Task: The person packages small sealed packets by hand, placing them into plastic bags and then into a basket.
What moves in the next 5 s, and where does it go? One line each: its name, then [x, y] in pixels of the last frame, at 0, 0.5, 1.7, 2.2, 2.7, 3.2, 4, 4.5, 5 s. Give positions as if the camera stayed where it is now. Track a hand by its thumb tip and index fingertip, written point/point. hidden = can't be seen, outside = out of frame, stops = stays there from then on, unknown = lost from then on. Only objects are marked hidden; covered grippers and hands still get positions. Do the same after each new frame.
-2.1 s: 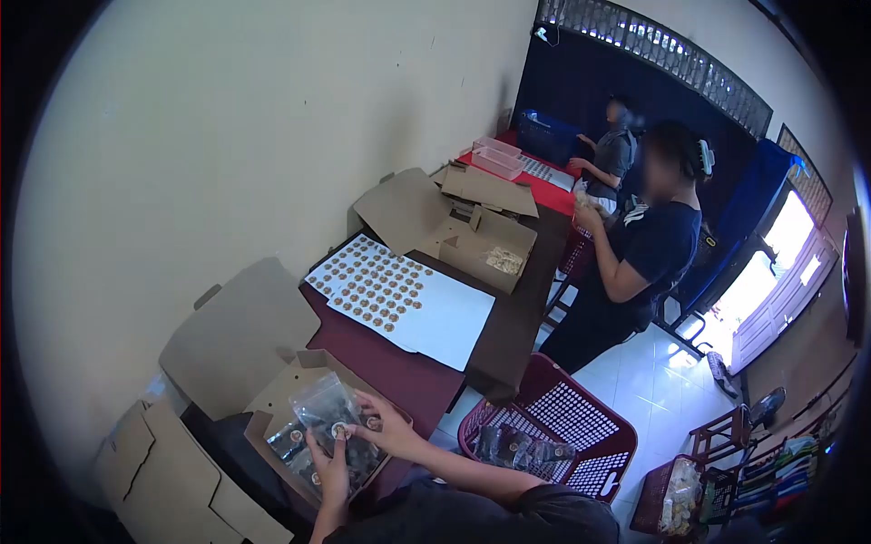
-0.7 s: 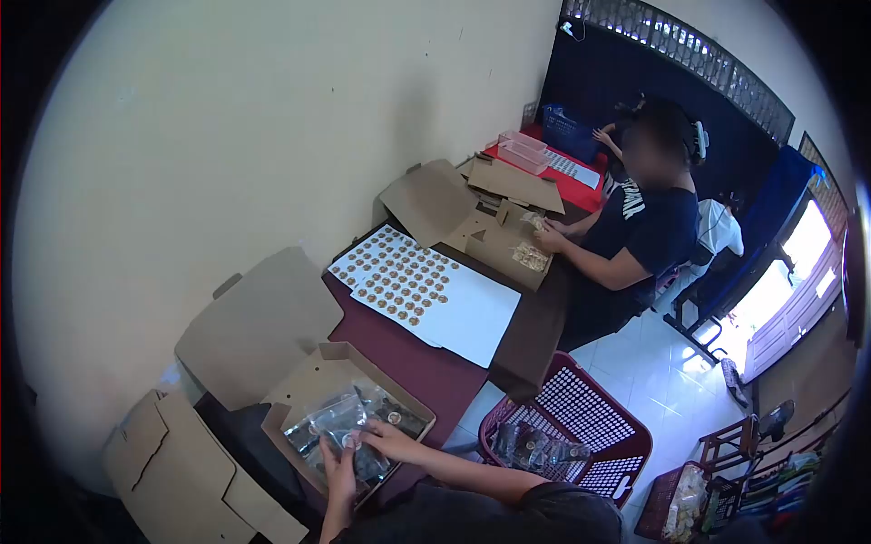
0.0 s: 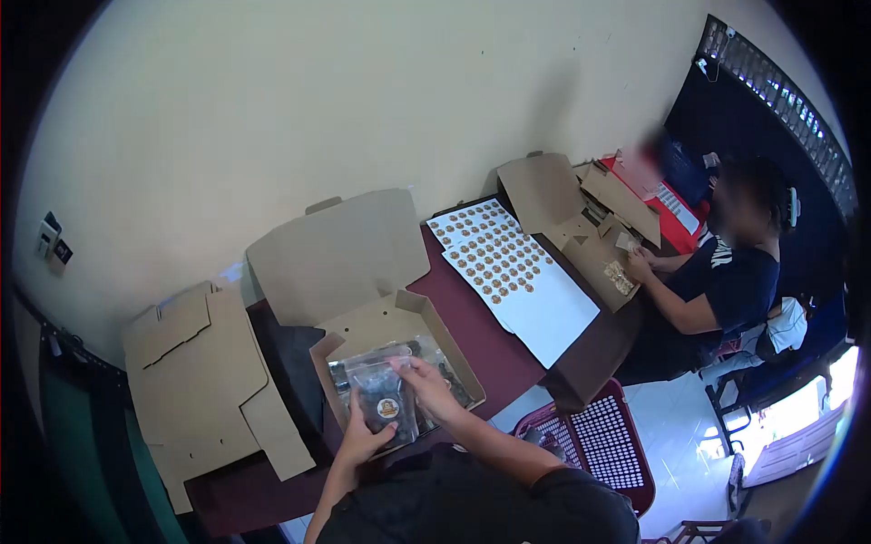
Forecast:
clear zip bag of dark packets with round sticker: [382, 400] [409, 369] [404, 404] stops
clear zip bag of dark packets with round sticker: hidden hidden hidden hidden hidden [594, 455] [563, 455] [565, 462] [573, 436]
left hand: [391, 422]/[357, 383] [387, 370]/[396, 367] [390, 440]/[374, 414] [393, 432]/[388, 407] [529, 441]/[545, 430] [564, 471]/[570, 466] [541, 464]/[525, 458] [532, 470]/[526, 473] [543, 456]/[537, 461]
right hand: [393, 369]/[385, 366] [424, 344]/[415, 350] [407, 416]/[401, 393] [412, 413]/[415, 389] [547, 466]/[550, 462] [555, 487]/[555, 488] [543, 474]/[539, 478] [534, 480]/[533, 477] [557, 468]/[564, 463]

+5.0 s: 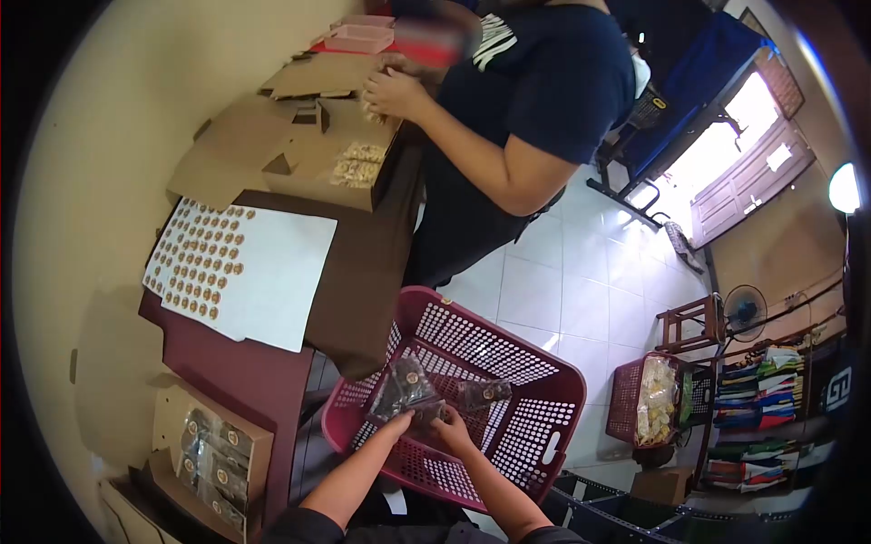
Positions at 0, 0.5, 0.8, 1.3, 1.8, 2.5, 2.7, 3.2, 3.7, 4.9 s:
clear zip bag of dark packets with round sticker: [412, 385] [403, 439] [375, 455] [176, 507] outside outside outside outside outside outside
left hand: [413, 408]/[416, 412] [387, 434]/[381, 416] [347, 474]/[351, 456] [206, 494]/[201, 473] [191, 532]/[187, 511] [181, 538]/[178, 519] [176, 541]/[178, 523] [178, 543]/[177, 526] [183, 539]/[177, 520] outside/[201, 517]
right hand: [431, 421]/[439, 405] [416, 437]/[423, 419] [397, 452]/[415, 429] [228, 512]/[225, 488] [191, 529]/[192, 518] [179, 537]/[182, 531] [180, 539]/[180, 526] [181, 540]/[182, 532] [175, 532]/[177, 524] [192, 530]/[189, 509]

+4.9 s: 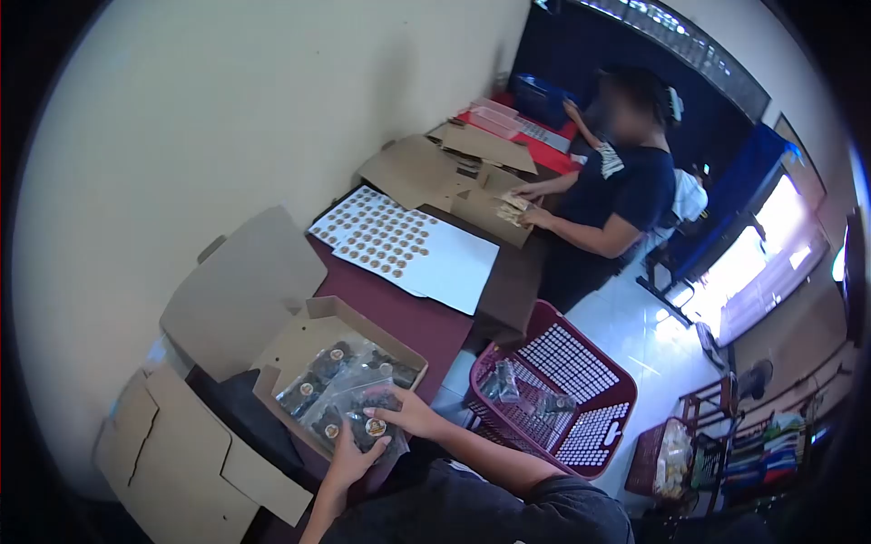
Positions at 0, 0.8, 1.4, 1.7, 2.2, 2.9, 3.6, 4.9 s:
clear zip bag of dark packets with round sticker: [372, 423] [354, 417] [336, 410] [352, 390] [378, 383] [405, 470] [321, 435] [343, 394]
left hand: [389, 440]/[362, 411] [340, 421]/[331, 408] [319, 414]/[313, 401] [349, 397]/[332, 389] [374, 389]/[356, 378] [395, 477]/[391, 457] [309, 439]/[306, 427] [356, 405]/[324, 389]
right hand: [369, 410]/[365, 394] [358, 420]/[354, 408] [339, 412]/[330, 397] [356, 392]/[350, 378] [386, 383]/[382, 368] [406, 475]/[410, 455] [320, 436]/[315, 423] [340, 381]/[328, 378]

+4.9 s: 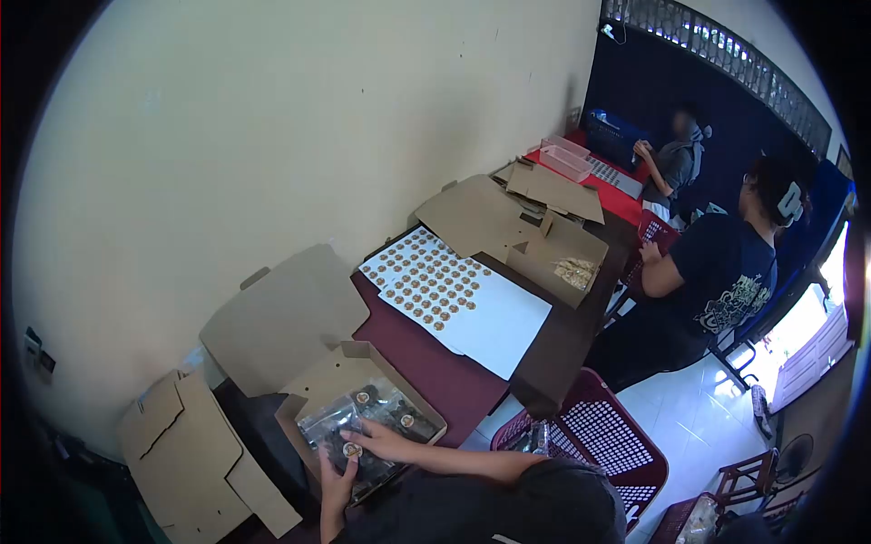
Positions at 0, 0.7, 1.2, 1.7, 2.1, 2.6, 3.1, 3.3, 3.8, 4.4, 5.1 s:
clear zip bag of dark packets with round sticker: [347, 445] [356, 446] [358, 440] [370, 448] [368, 455] [359, 432] [366, 431] [374, 449] [377, 449] [367, 436] [363, 432]
left hand: [356, 458]/[331, 434] [369, 460]/[335, 435] [372, 452]/[340, 428] [359, 454]/[344, 437] [337, 446]/[345, 446] [348, 446]/[330, 420] [373, 446]/[363, 438] [368, 446]/[367, 447] [363, 456]/[366, 450] [341, 435]/[343, 442] [334, 442]/[336, 447]
right hand: [344, 434]/[337, 426] [357, 449]/[349, 435] [362, 444]/[364, 436] [364, 427]/[363, 430] [361, 417]/[358, 437] [369, 391]/[353, 382] [362, 425]/[359, 401] [367, 436]/[358, 433] [378, 427]/[374, 441] [366, 408]/[355, 421] [363, 409]/[361, 430]

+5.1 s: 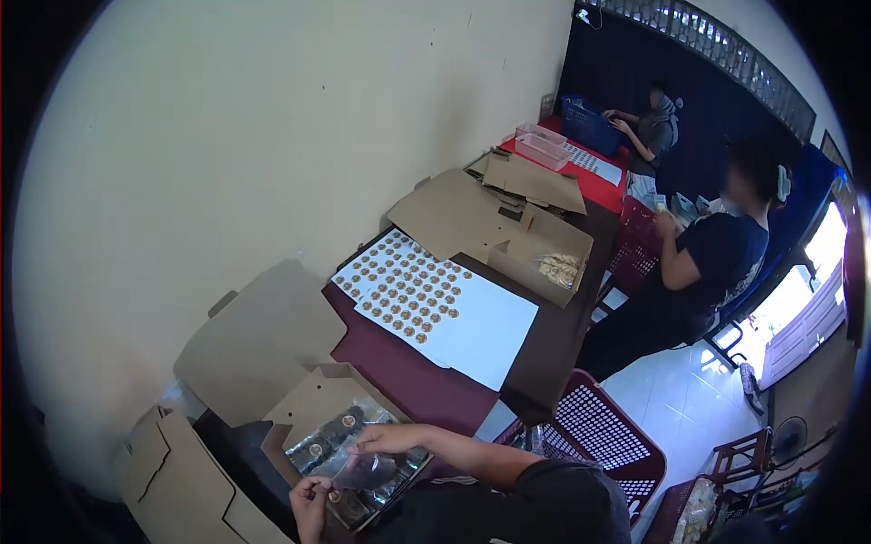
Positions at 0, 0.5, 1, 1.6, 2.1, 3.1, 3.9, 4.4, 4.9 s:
clear zip bag of dark packets with round sticker: [354, 471] [337, 481] [351, 481] [346, 460] [326, 460] [338, 435] [394, 448] stops
left hand: [325, 482]/[328, 485] [309, 480]/[305, 478] [318, 490]/[317, 490] [359, 477]/[325, 455] [315, 468]/[318, 458] [330, 468]/[328, 451] [376, 491]/[351, 468] [345, 499]/[327, 481] [357, 499]/[334, 480]
right hand: [351, 450]/[351, 470] [325, 465]/[325, 469] [347, 474]/[336, 480] [338, 429]/[333, 431] [333, 460]/[336, 431] [349, 429]/[347, 424] [394, 467]/[381, 441] [377, 491]/[351, 472] [371, 484]/[347, 463]

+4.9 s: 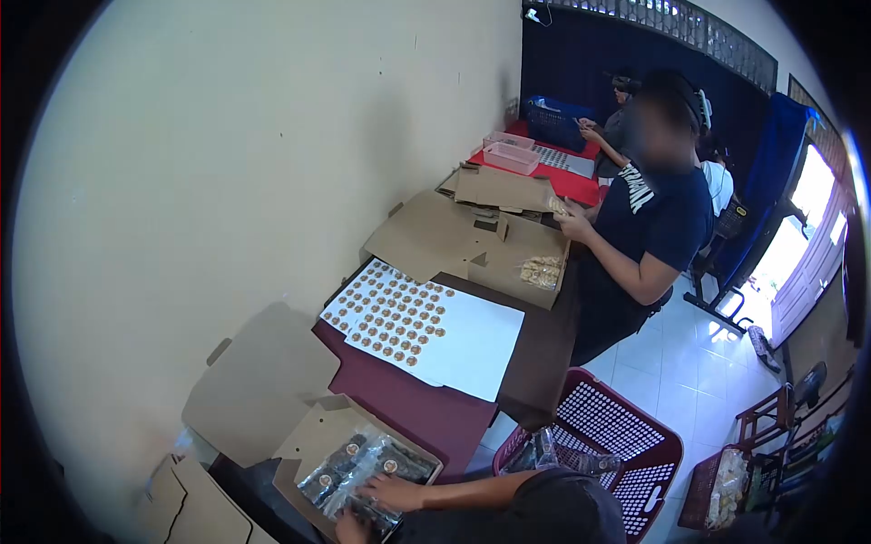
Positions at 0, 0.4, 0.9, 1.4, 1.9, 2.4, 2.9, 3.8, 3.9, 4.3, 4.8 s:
left hand: [371, 523]/[346, 507] [367, 516]/[351, 506] [403, 514]/[384, 487] [394, 510]/[368, 488] unknown
right hand: [380, 506]/[355, 488] [403, 481]/[387, 473] [418, 472]/[395, 466] [400, 475]/[390, 468] [394, 475]/[371, 470] [383, 498]/[364, 487] [368, 484]/[354, 473] [355, 463]/[337, 455] [354, 462]/[335, 454] [368, 486]/[352, 472] [383, 474]/[373, 452]

